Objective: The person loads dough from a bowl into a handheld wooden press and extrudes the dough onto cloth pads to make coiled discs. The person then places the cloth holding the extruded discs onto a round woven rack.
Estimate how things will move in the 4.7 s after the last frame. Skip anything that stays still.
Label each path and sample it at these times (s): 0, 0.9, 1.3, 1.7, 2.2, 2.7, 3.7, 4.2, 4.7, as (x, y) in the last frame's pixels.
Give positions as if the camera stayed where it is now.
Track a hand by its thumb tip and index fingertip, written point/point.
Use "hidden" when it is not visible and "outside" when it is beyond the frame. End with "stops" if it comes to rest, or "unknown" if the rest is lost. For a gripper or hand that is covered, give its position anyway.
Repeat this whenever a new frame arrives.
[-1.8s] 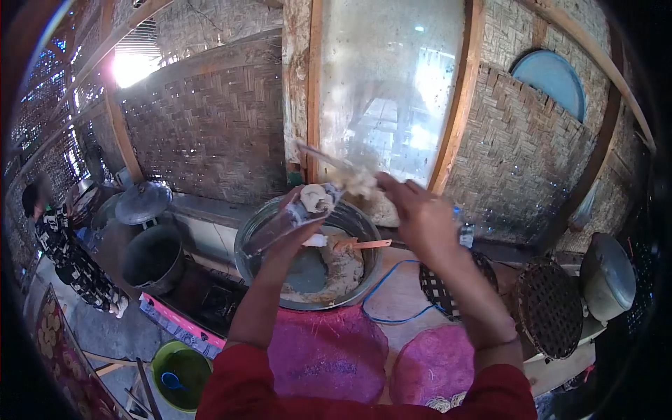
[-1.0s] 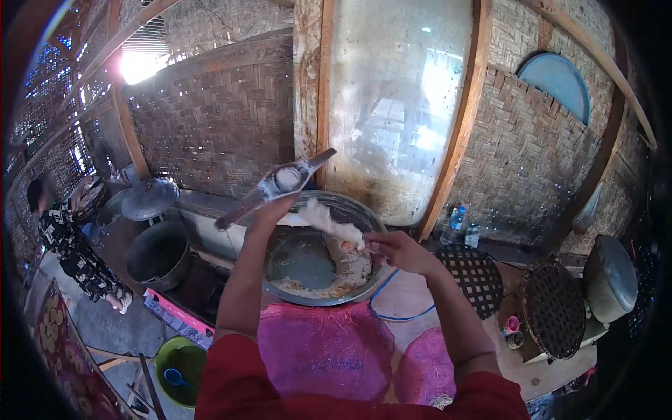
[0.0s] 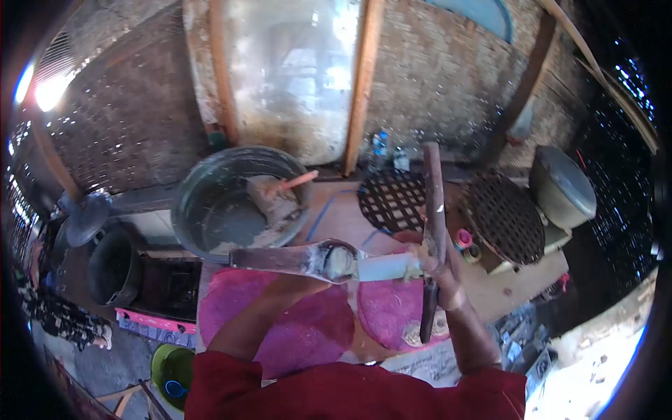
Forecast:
wooden press handle with brass cylinder: (334, 261) (413, 324) (440, 309) (412, 312) (417, 307) (411, 309) (400, 280) (397, 281) (401, 259)
wooden press handle with white plunger: (430, 257) (481, 301) (490, 292) (437, 296) (435, 292) (427, 296) (412, 266) (408, 268) (411, 246)
left hand: (337, 273)/(342, 252) (415, 263)/(456, 195) (456, 197)/(484, 202) (395, 235)/(411, 239) (383, 227)/(400, 233) (380, 235)/(394, 240) (352, 206)/(366, 211) (346, 211)/(363, 217) (360, 192)/(371, 199)
right hand: (435, 257)/(420, 224) (457, 345)/(399, 361) (499, 336)/(437, 345) (456, 325)/(428, 340) (458, 324)/(440, 338) (447, 329)/(432, 336) (438, 284)/(431, 305) (431, 287)/(427, 307) (436, 260)/(426, 280)

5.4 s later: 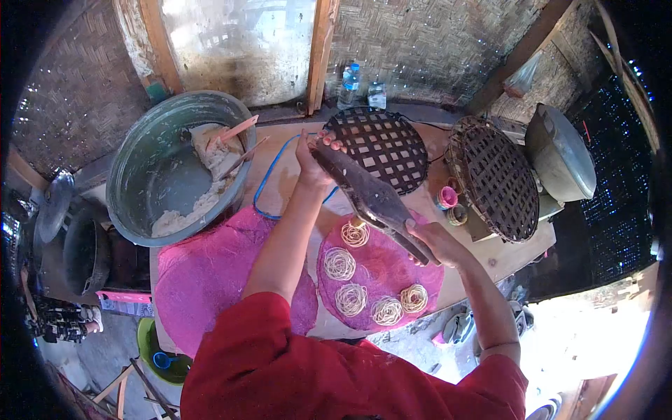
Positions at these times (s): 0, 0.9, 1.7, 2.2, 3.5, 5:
wooden press handle with brass cylinder: (365, 215) (395, 211) (400, 209) (383, 211) (382, 257) (239, 272)
wooden press handle with white plunger: (378, 198) (406, 196) (411, 196) (393, 199) (396, 246) (187, 375)
left hand: (308, 129)/(320, 139) (344, 133)/(352, 144) (344, 128)/(355, 140) (330, 129)/(340, 145) (329, 172)/(337, 188) (279, 345)/(289, 320)
right hand: (412, 222)/(409, 248) (437, 209)/(431, 237) (441, 213)/(438, 236) (423, 213)/(416, 234) (427, 261)/(429, 288) (213, 395)/(151, 371)

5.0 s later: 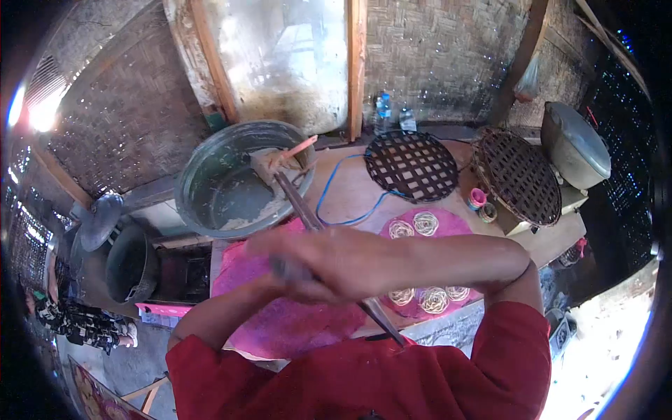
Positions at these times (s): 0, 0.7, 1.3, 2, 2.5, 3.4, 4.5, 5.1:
wooden press handle with brass cylinder: (320, 229) (78, 306) (156, 294) (165, 298) (152, 230) (194, 152) (231, 129) (229, 124)
wooden press handle with white plunger: (289, 271) (126, 233) (183, 271) (189, 264) (176, 270) (139, 220) (159, 177) (156, 175)
thin dough-covered spatula: (297, 176) (283, 168) (271, 162) (265, 178) (276, 146) (231, 134) (250, 113) (248, 111)
left hand: (350, 291)/(358, 269) (71, 293)/(72, 282) (159, 269)/(153, 277) (166, 268)/(158, 277) (168, 230)/(156, 221) (209, 151)/(199, 128) (224, 118)/(218, 104) (226, 122)/(215, 106)
right hand: (302, 302)/(259, 263) (251, 171)/(253, 166) (255, 149)/(259, 147) (260, 168)/(263, 167) (291, 129)/(285, 131) (271, 123)/(247, 113) (282, 97)/(259, 89) (279, 105)/(260, 95)

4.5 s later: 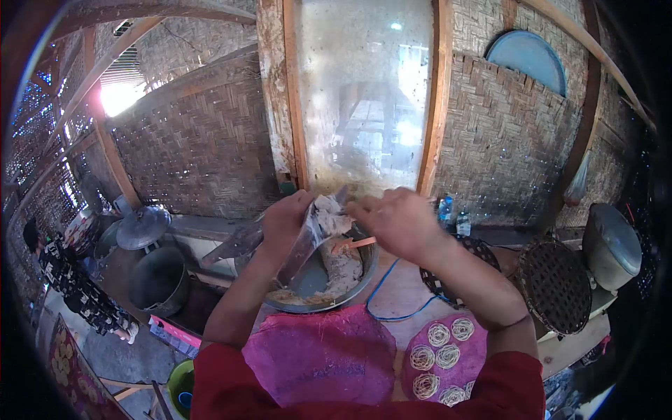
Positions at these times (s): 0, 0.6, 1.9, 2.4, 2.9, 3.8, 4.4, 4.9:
wooden press handle with brass cylinder: (319, 225) (319, 221) (250, 183) (216, 252) (414, 334) (509, 364) (543, 363) (490, 359)
wooden press handle with white plunger: (239, 246) (238, 245) (206, 258) (308, 318) (523, 358) (558, 350) (575, 342) (506, 346)
thin dough-covered spatula: (340, 215) (339, 213) (316, 234) (353, 265) stops
left hand: (315, 213)/(311, 197) (316, 218)/(309, 199) (248, 183)/(236, 171) (221, 246)/(227, 239) (416, 341)/(418, 333) (511, 380)/(516, 368) (554, 265)/(577, 259) (462, 297)/(480, 300)
right hand: (379, 219)/(360, 204) (376, 226)/(360, 210) (355, 246)/(350, 230) (347, 305)/(313, 333) (532, 374)/(493, 396) (552, 379)/(569, 346) (573, 373)/(535, 386) (522, 359)/(502, 377)

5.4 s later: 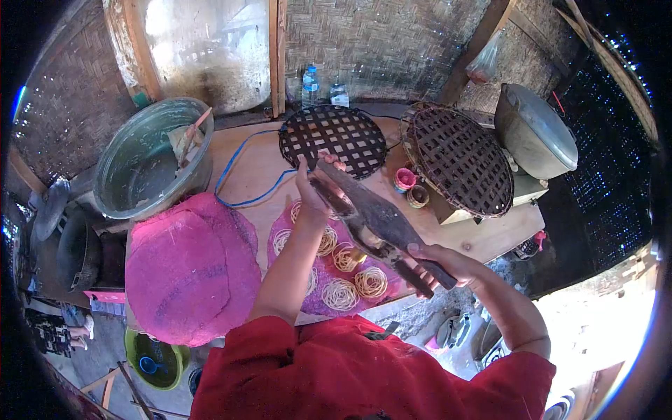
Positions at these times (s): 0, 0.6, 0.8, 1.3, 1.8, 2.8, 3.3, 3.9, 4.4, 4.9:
wooden press handle with brass cylinder: (365, 237) (365, 240) (365, 227) (396, 227) (398, 224) (377, 209) (376, 201) (362, 206) (398, 209) (406, 207)
wooden press handle with white plunger: (382, 218) (378, 223) (378, 212) (410, 214) (412, 211) (385, 194) (386, 186) (369, 193) (406, 196) (414, 194)
left hand: (300, 153)/(319, 156) (308, 161)/(322, 164) (310, 139)/(328, 147) (341, 150)/(360, 157) (339, 143)/(358, 152) (315, 138)/(329, 145) (308, 130)/(321, 138) (300, 140)/(312, 148) (335, 143)/(349, 152) (340, 137)/(353, 148)
right hand: (412, 241)/(407, 272) (405, 249)/(401, 271) (407, 241)/(398, 259) (442, 234)/(431, 260) (446, 229)/(439, 262) (414, 206)/(408, 227) (415, 195)/(416, 223) (398, 202)/(400, 229) (434, 201)/(435, 232) (443, 200)/(441, 223)

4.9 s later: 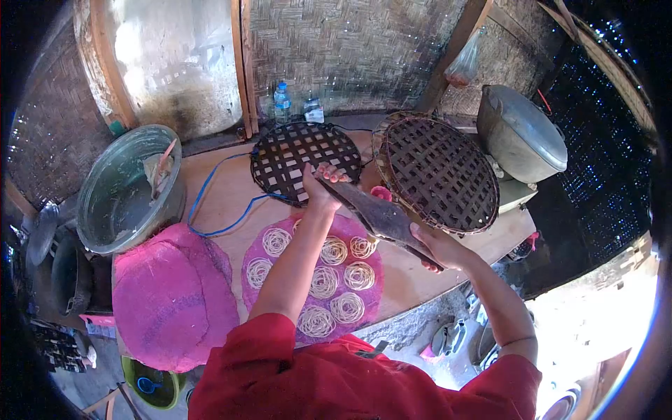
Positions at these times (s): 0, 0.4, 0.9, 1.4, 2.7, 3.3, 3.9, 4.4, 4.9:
wooden press handle with brass cylinder: (375, 233) (371, 237) (351, 236) (299, 296) (169, 289) (123, 284) (179, 283) (118, 236) hidden
wooden press handle with white plunger: (383, 218) (379, 223) (357, 224) (311, 273) hidden outside outside (259, 222) (21, 205)
thin dough-covered spatula: (159, 181) (159, 181) (159, 181) (159, 181) hidden hidden hidden hidden (138, 199)
left hand: (305, 161)/(318, 173) (304, 163)/(315, 176) (283, 162)/(293, 178) (342, 302)/(340, 275) (154, 274)/(168, 270) (127, 270)/(122, 284) (175, 259)/(192, 268) (118, 235)/(141, 206) unknown
right hand: (413, 225)/(414, 248) (410, 231)/(410, 252) (388, 230)/(391, 259) (376, 271)/(386, 274) unknown

